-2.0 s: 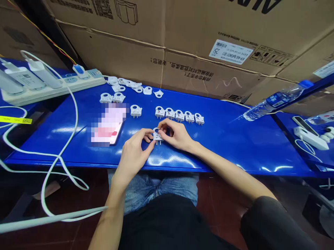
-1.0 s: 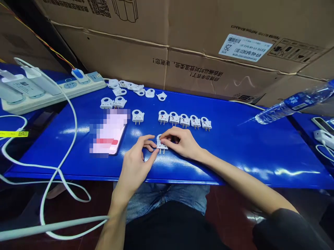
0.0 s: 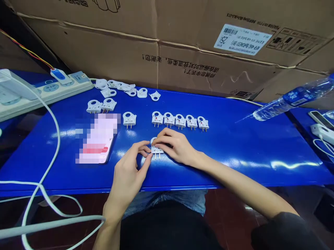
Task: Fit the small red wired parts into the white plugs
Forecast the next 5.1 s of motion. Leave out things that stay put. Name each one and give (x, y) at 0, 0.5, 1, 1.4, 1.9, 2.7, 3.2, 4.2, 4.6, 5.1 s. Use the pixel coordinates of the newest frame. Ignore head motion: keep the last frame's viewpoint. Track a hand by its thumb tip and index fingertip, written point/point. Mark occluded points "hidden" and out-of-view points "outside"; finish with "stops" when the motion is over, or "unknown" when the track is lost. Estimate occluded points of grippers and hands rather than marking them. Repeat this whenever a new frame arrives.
white plug with ring top: (157, 147) (157, 145) (146, 130) (144, 122) (143, 117) stops
white plug with ring top: (129, 119) (129, 119) (129, 119) (129, 119) (134, 118) (129, 134) (168, 146) (165, 148) (163, 147) (128, 136)
left hand: (151, 153)/(150, 143) (153, 155)/(157, 149) (144, 135)/(145, 135) (142, 124)/(142, 127) (141, 119)/(140, 116) (134, 144)/(132, 140) (164, 153)/(165, 152) (164, 154)/(165, 150) (161, 155)/(161, 150) (126, 142)/(126, 142)
right hand: (156, 145)/(152, 146) (163, 139)/(155, 138) (170, 136)/(165, 133) (169, 138)/(168, 137) (168, 140)/(166, 139) (166, 140)/(165, 139) (168, 136)/(168, 137) (164, 144)/(163, 145) (168, 140)/(163, 142) (167, 144)/(161, 144)

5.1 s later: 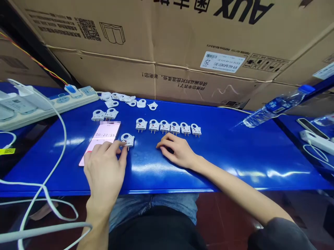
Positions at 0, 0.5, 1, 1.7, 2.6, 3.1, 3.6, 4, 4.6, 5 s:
white plug with ring top: (127, 140) (128, 126) (129, 122) stops
left hand: (125, 145)/(125, 146) (126, 127)/(127, 128) (148, 147)/(142, 134) (156, 160)/(154, 143) (155, 160)/(154, 142) (146, 154)/(137, 136) (122, 153)/(139, 134) (130, 153)/(131, 131) (155, 162)/(157, 144) (154, 162)/(156, 143)
right hand: (162, 147)/(156, 148) (160, 150)/(156, 150) (170, 156)/(163, 148) (164, 155)/(169, 139) (162, 156)/(169, 139) (194, 150)/(192, 135) (192, 154)/(192, 133) (177, 154)/(179, 137) (166, 158)/(168, 141) (193, 128)/(190, 127)

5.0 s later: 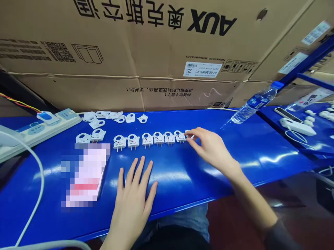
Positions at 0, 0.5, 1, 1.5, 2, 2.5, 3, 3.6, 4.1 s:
right hand: (189, 138)/(185, 136) (191, 133)/(189, 134) (191, 135)/(189, 137) (190, 133)/(188, 136) (189, 134)/(186, 134) (189, 133)/(187, 136) (188, 132)/(186, 135) stops

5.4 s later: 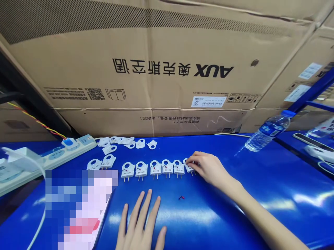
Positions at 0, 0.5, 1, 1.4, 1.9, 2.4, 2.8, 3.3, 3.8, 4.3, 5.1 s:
small red wired part: hidden (187, 163) (187, 161) (179, 186) (180, 190) (182, 195) stops
small red wired part: hidden hidden hidden hidden hidden hidden hidden (177, 166) (176, 166) (175, 165) (177, 190)
left hand: (156, 223)/(160, 196) (156, 222)/(160, 196) (157, 222)/(160, 196) (160, 225)/(162, 196) (160, 227)/(163, 197) (160, 227)/(162, 197) (162, 227)/(162, 197) (163, 226)/(162, 197) stops
right hand: (190, 162)/(186, 164) (190, 161)/(188, 165) (190, 158)/(189, 162) (183, 183)/(182, 186) (182, 186)/(181, 189) (179, 164)/(177, 165) (180, 164)/(177, 166) (182, 164)/(179, 166) (180, 162)/(179, 165) (179, 161)/(179, 164) (176, 178)/(173, 180)

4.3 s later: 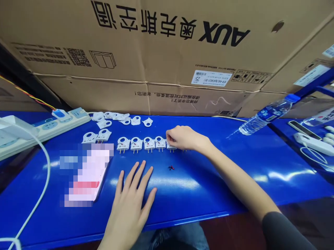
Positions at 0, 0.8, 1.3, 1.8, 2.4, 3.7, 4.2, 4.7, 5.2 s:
small red wired part: (168, 142) (167, 163) stops
small red wired part: hidden hidden hidden (158, 141) (158, 138) (166, 166) stops
small red wired part: hidden hidden hidden hidden hidden (145, 142) (145, 140) (160, 160) (160, 163)
right hand: (172, 139)/(172, 141) (167, 153)/(164, 154) (162, 140)/(158, 141) (163, 140)/(159, 143) (164, 138)/(161, 140) (149, 141)/(145, 143) (148, 137)/(147, 140) (164, 156)/(162, 159) (140, 137)/(135, 137)

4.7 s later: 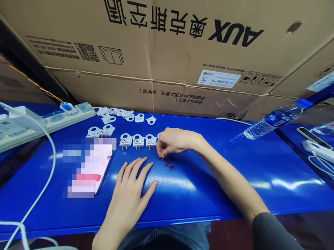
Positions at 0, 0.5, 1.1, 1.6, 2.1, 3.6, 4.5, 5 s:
small red wired part: hidden hidden hidden hidden hidden (119, 137) (129, 131) (162, 157)
left hand: (155, 180)/(154, 164) (154, 180)/(153, 163) (154, 179)/(157, 162) (153, 179)/(161, 164) (154, 180)/(157, 162) (152, 176)/(147, 159) stops
right hand: (166, 155)/(163, 157) (143, 134)/(138, 134) (138, 135)/(136, 138) (138, 134)/(136, 137) (141, 133)/(139, 137) (124, 137)/(121, 139) (135, 131)/(132, 133) (168, 155)/(166, 158)

